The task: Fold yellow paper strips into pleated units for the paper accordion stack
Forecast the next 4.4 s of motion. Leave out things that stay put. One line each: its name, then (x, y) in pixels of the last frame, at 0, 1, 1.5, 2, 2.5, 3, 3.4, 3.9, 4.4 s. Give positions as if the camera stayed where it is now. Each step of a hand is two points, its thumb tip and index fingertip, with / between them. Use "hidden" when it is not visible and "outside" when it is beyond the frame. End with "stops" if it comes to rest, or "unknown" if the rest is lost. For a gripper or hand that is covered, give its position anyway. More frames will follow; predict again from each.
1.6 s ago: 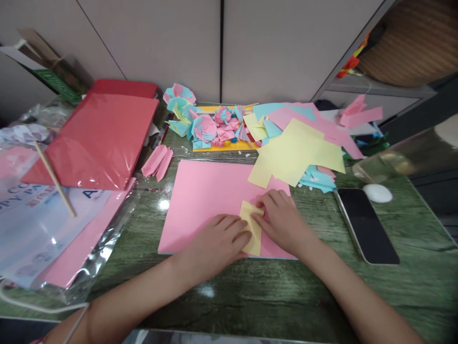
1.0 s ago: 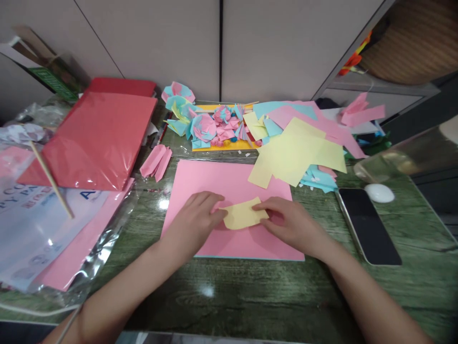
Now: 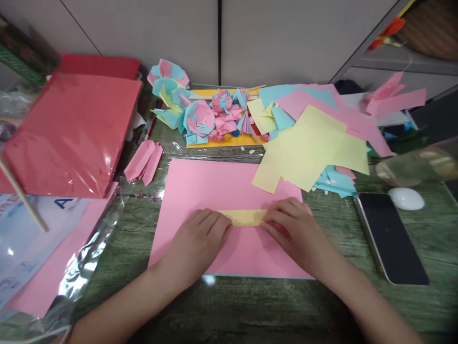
left hand: (225, 227)/(227, 227) (252, 276)/(246, 235) (247, 274)/(248, 237) (252, 276)/(247, 235) (247, 274)/(248, 236) (249, 271)/(247, 233) (250, 277)/(248, 232) (251, 281)/(253, 235) (257, 287)/(255, 235)
right hand: (265, 225)/(266, 226) (262, 219)/(261, 213) (263, 218)/(262, 213) (262, 217)/(262, 214) (261, 214)/(261, 215) (262, 210)/(262, 214) (262, 210)/(262, 215) (261, 213)/(263, 215) (262, 214)/(265, 214)

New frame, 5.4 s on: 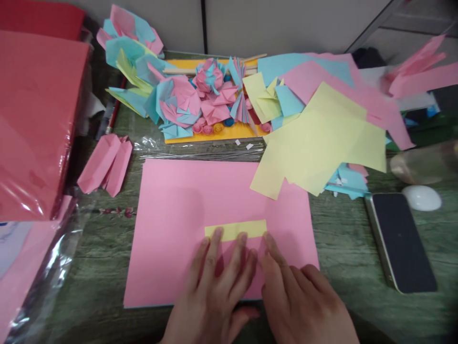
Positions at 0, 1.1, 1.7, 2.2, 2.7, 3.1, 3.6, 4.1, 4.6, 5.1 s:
small yellow paper strip: (236, 230) (236, 233) (235, 233) (236, 234) (242, 239) (241, 259) (247, 286) (243, 281) (252, 295) (255, 273)
left hand: (259, 312)/(255, 253) (258, 315)/(252, 261) (234, 331)/(226, 266) (230, 298)/(221, 255) (227, 268)/(238, 246) (229, 253)/(230, 248) (243, 276)/(242, 274) (230, 275)/(230, 277) (237, 290)/(241, 297) (219, 269)/(221, 262)
right hand: (277, 280)/(262, 255) (262, 274)/(254, 251) (274, 278)/(258, 256) (270, 277)/(258, 258) (279, 273)/(266, 268) (262, 266)/(257, 250) (252, 272)/(257, 277) (268, 271)/(262, 260) (253, 279)/(255, 284) (272, 260)/(276, 266)

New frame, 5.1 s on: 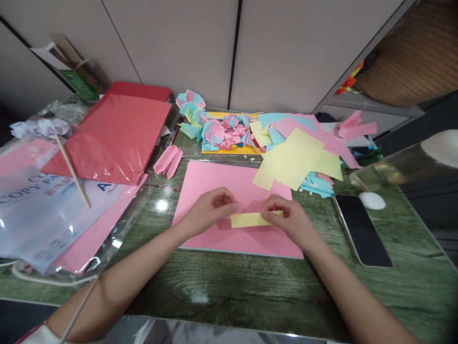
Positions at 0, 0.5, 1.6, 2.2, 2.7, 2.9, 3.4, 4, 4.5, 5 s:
small yellow paper strip: (254, 220) (252, 231) (246, 229) (245, 230) (247, 233) (251, 236) stops
left hand: (235, 207)/(235, 207) (242, 227)/(242, 229) (248, 223)/(243, 224) (249, 221)/(243, 224) (250, 224)/(247, 225) (252, 228)/(251, 229) (250, 219)/(246, 224) (246, 216)/(244, 221) (249, 221)/(243, 225) (248, 222)/(244, 226)
right hand: (264, 211)/(267, 216) (259, 226)/(261, 228) (266, 207)/(251, 211) (262, 209)/(255, 212) (254, 218)/(253, 219) (251, 222)/(256, 223) (245, 228)/(252, 228) (247, 222)/(255, 228) stops

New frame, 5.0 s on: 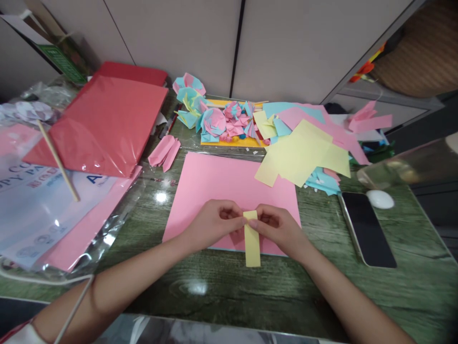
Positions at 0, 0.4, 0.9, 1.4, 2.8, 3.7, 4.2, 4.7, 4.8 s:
small yellow paper strip: (252, 239) (254, 242) (255, 242) (256, 250) (270, 201) (257, 200) stops
left hand: (250, 221)/(245, 225) (249, 220)/(245, 225) (249, 216)/(245, 222) (253, 221)/(246, 227) (249, 216)/(245, 228) (253, 231)/(250, 233) (255, 232)/(251, 236) (253, 231)/(251, 236) (252, 228)/(250, 236)
right hand: (249, 221)/(258, 227) (249, 223)/(257, 228) (250, 222)/(257, 227) (249, 224)/(254, 229) (269, 229)/(260, 228) (255, 220)/(257, 220) (254, 220)/(258, 218) stops

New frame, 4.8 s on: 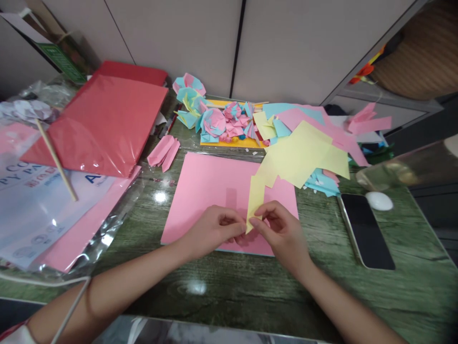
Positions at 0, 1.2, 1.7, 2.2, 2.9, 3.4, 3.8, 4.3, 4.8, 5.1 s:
small yellow paper strip: (255, 203) (255, 200) (254, 199) (253, 198) (252, 197) (260, 195) (256, 192) (250, 196) (258, 193) (257, 194)
left hand: (251, 229)/(249, 237) (251, 227)/(251, 237) (252, 230)/(250, 236) (253, 228)/(247, 233) (249, 225)/(244, 228) (249, 220)/(242, 223) (250, 220)/(242, 224) stops
right hand: (253, 220)/(256, 217) (253, 218)/(255, 213) (253, 218)/(255, 212) (252, 219)/(257, 207) (248, 222)/(254, 227) (254, 213)/(259, 220) (254, 210)/(254, 220) (250, 215)/(256, 224) (256, 210)/(260, 220) (255, 212)/(259, 222)

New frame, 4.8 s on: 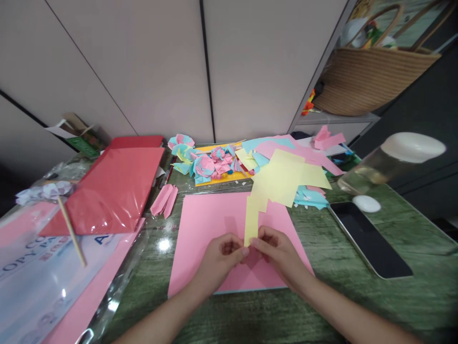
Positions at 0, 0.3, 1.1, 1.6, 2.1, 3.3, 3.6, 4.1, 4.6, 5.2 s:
small yellow paper strip: (251, 222) (250, 223) (250, 263) (249, 260) (252, 264) (251, 272) (250, 265) (255, 269) stops
left hand: (252, 248)/(243, 254) (252, 251)/(243, 256) (251, 254)/(244, 244) (249, 254)/(244, 247) (251, 257)/(247, 248) (242, 242)/(244, 254) (244, 239)/(244, 250) (247, 243)/(247, 252) (244, 239)/(242, 247) (247, 244)/(244, 251)
right hand: (252, 239)/(259, 248) (252, 241)/(259, 250) (249, 249)/(255, 250) (256, 236)/(256, 247) (257, 243)/(257, 240) (260, 262)/(243, 260) (257, 244)/(255, 234) (248, 247)/(256, 252) stops

